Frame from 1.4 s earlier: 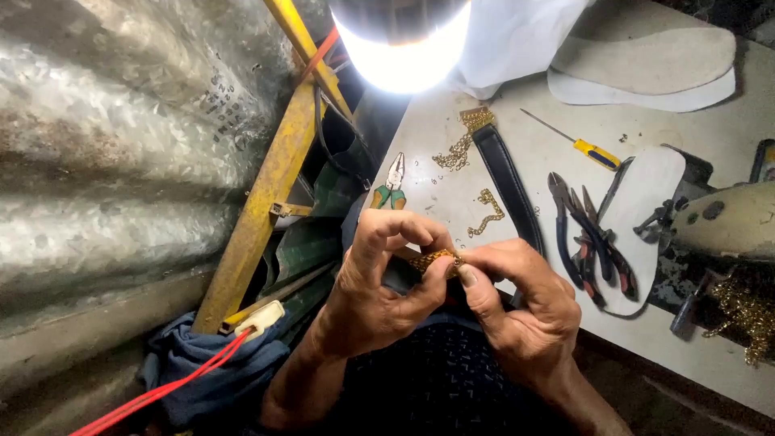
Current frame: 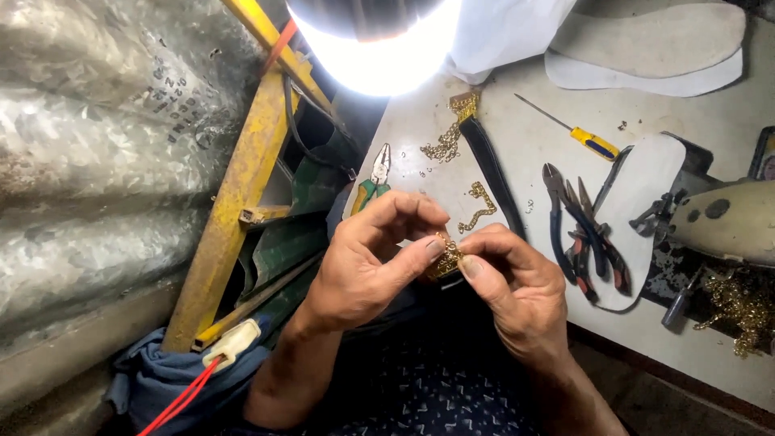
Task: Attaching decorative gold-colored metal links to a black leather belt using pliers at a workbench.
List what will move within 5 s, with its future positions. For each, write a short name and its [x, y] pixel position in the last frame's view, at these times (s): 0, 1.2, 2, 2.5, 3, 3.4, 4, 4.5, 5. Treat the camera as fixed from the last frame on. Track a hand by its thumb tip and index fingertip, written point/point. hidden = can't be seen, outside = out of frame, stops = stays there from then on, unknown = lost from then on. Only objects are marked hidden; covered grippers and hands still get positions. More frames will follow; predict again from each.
black leather belt with gold link ends: [510, 211] [508, 209] [509, 207] [517, 207] [521, 229] [521, 232] [521, 234] [528, 233] [549, 219]
left hand: [438, 244]/[439, 219] [431, 240]/[435, 216] [439, 245]/[442, 212] [420, 219]/[439, 199] [448, 274]/[449, 280] [444, 274]/[448, 271] [449, 276]/[448, 270] [440, 275]/[428, 271] [410, 245]/[388, 237]
right hand: [467, 262]/[459, 254] [459, 257]/[454, 250] [463, 256]/[459, 253] [472, 249]/[464, 245] [478, 288]/[475, 290] [477, 285]/[475, 282] [472, 284]/[464, 283] [460, 279]/[453, 282] [434, 248]/[426, 253]

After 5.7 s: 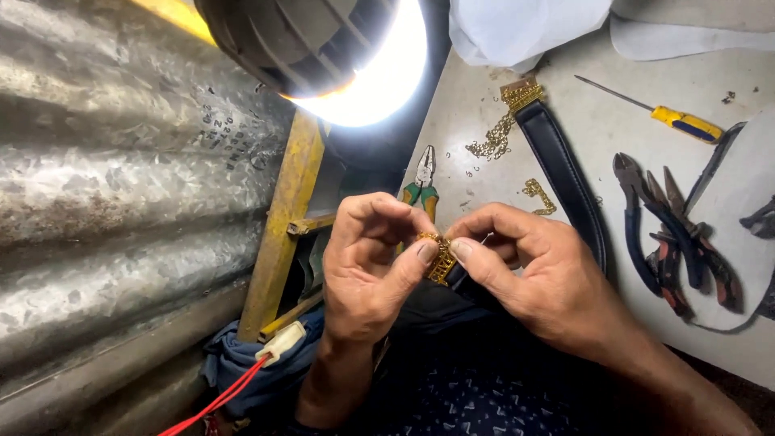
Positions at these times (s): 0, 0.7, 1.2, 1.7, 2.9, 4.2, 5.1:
black leather belt with gold link ends: [582, 212] [574, 211] [576, 212] [573, 211] [564, 218] [566, 216] [581, 241]
left hand: [432, 248]/[404, 213] [421, 249]/[402, 194] [422, 250]/[407, 192] [417, 251]/[392, 189] [419, 254]/[375, 173] [430, 255]/[448, 218] [484, 293]/[492, 271]
right hand: [455, 247]/[446, 251] [453, 250]/[444, 248] [453, 250]/[448, 254] [445, 253]/[444, 264] [447, 255]/[445, 264] [464, 260]/[467, 270] [514, 302]/[512, 308]

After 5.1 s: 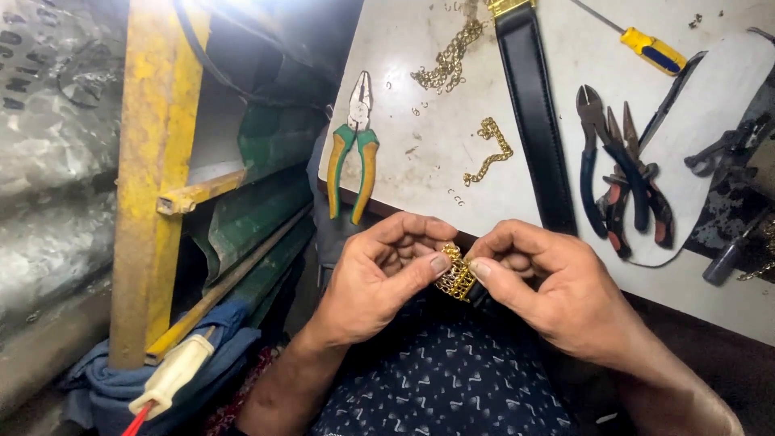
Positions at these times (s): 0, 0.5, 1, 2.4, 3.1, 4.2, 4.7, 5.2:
black leather belt with gold link ends: [553, 194] [553, 198] [555, 202] [672, 236] [628, 244] [598, 217] stops
left hand: [445, 262]/[451, 233] [437, 258]/[449, 248] [432, 268]/[445, 271] [399, 340]/[380, 369] [345, 320]/[275, 329] [339, 297]/[264, 288] [348, 303]/[289, 293] [347, 286]/[270, 282]
right hand: [476, 268]/[474, 274] [464, 271]/[461, 275] [466, 273]/[460, 276] [444, 301]/[416, 298] [418, 309]/[370, 276] [397, 279]/[379, 276] [393, 285]/[381, 284] [401, 303]/[382, 286]

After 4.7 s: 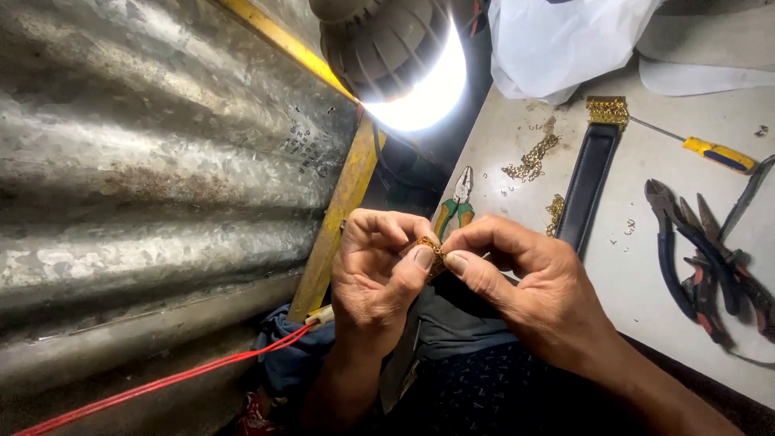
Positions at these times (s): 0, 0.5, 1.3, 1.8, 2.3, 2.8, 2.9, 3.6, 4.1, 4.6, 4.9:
black leather belt with gold link ends: [574, 230] [570, 228] [569, 226] [565, 226] [563, 226] [562, 226] [562, 227] [564, 241] [563, 242] [568, 240] [569, 230]
left hand: [424, 254]/[398, 243] [427, 254]/[390, 242] [431, 258]/[394, 234] [433, 261]/[402, 229] [429, 256]/[399, 226] [431, 265]/[401, 234] [432, 266]/[401, 235] [435, 272]/[416, 239] [441, 273]/[422, 239] [459, 272]/[441, 217] [468, 267]/[459, 225]
right hand: [452, 259]/[447, 264] [452, 262]/[445, 256] [452, 261]/[452, 264] [450, 264]/[451, 269] [455, 264]/[453, 272] [452, 267]/[451, 279] [452, 266]/[450, 280] [459, 268]/[453, 276] [452, 285]/[451, 278] [475, 276]/[471, 262] [488, 277]/[490, 261]

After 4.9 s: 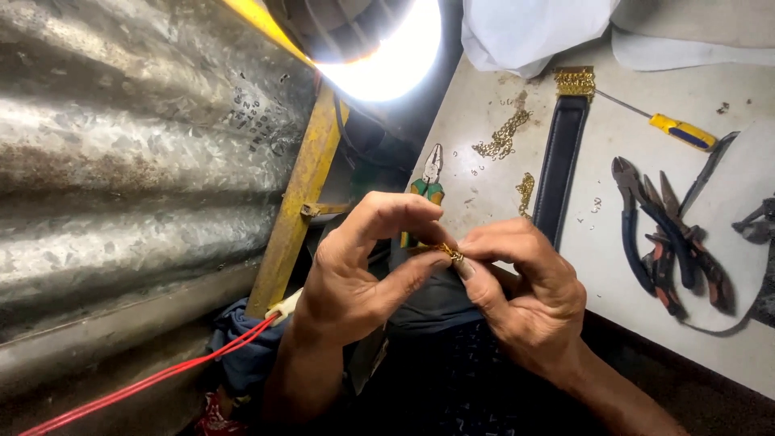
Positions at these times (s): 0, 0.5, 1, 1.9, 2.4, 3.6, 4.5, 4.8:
black leather belt with gold link ends: [550, 216] [531, 187] [507, 197] [534, 175] [545, 172] [556, 192] [560, 193] [562, 195]
green and yellow handled pliers: [427, 185] [427, 185] [427, 185] [421, 193] [423, 279] [439, 296] stops
left hand: [443, 258]/[434, 212] [439, 242]/[438, 220] [396, 245]/[398, 226] [416, 220]/[407, 199] [424, 306]/[427, 330] [432, 331]/[445, 348] [437, 334]/[420, 354] [440, 334]/[416, 347]
right hand: [464, 266]/[466, 249] [466, 250]/[469, 244] [459, 261]/[464, 254] [513, 233]/[528, 233] [507, 230]/[517, 227] [522, 273]/[507, 261] [515, 275]/[509, 265] [510, 268]/[510, 268]

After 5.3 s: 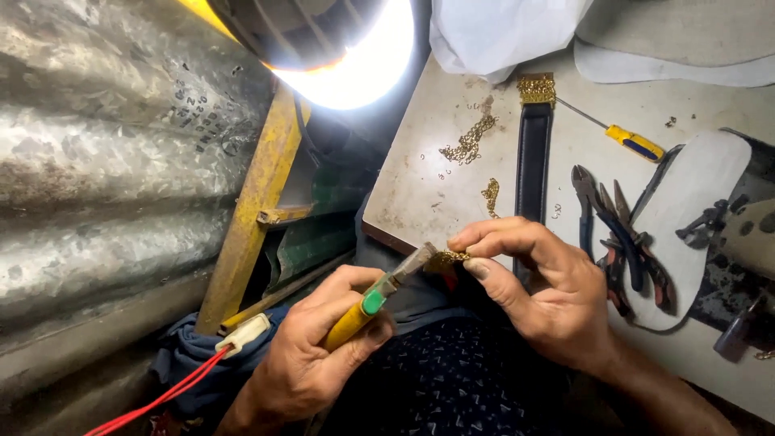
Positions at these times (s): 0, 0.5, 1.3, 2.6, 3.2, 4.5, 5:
black leather belt with gold link ends: [530, 206] [518, 202] [508, 206] [510, 211] [519, 205] [509, 220] [515, 228]
green and yellow handled pliers: [379, 296] [357, 296] [377, 294] [386, 299] [390, 275] [384, 296] [395, 307]
left hand: [388, 326]/[385, 332] [361, 320]/[351, 316] [363, 297]/[354, 291] [369, 302]/[359, 297] [365, 284]/[367, 276] [358, 297]/[355, 293] [376, 302]/[366, 301]
right hand: [477, 267]/[476, 256] [471, 260]/[473, 249] [474, 276]/[466, 265] [473, 292]/[470, 276] [471, 261]/[466, 248] [476, 297]/[470, 293] [476, 307]/[472, 308]

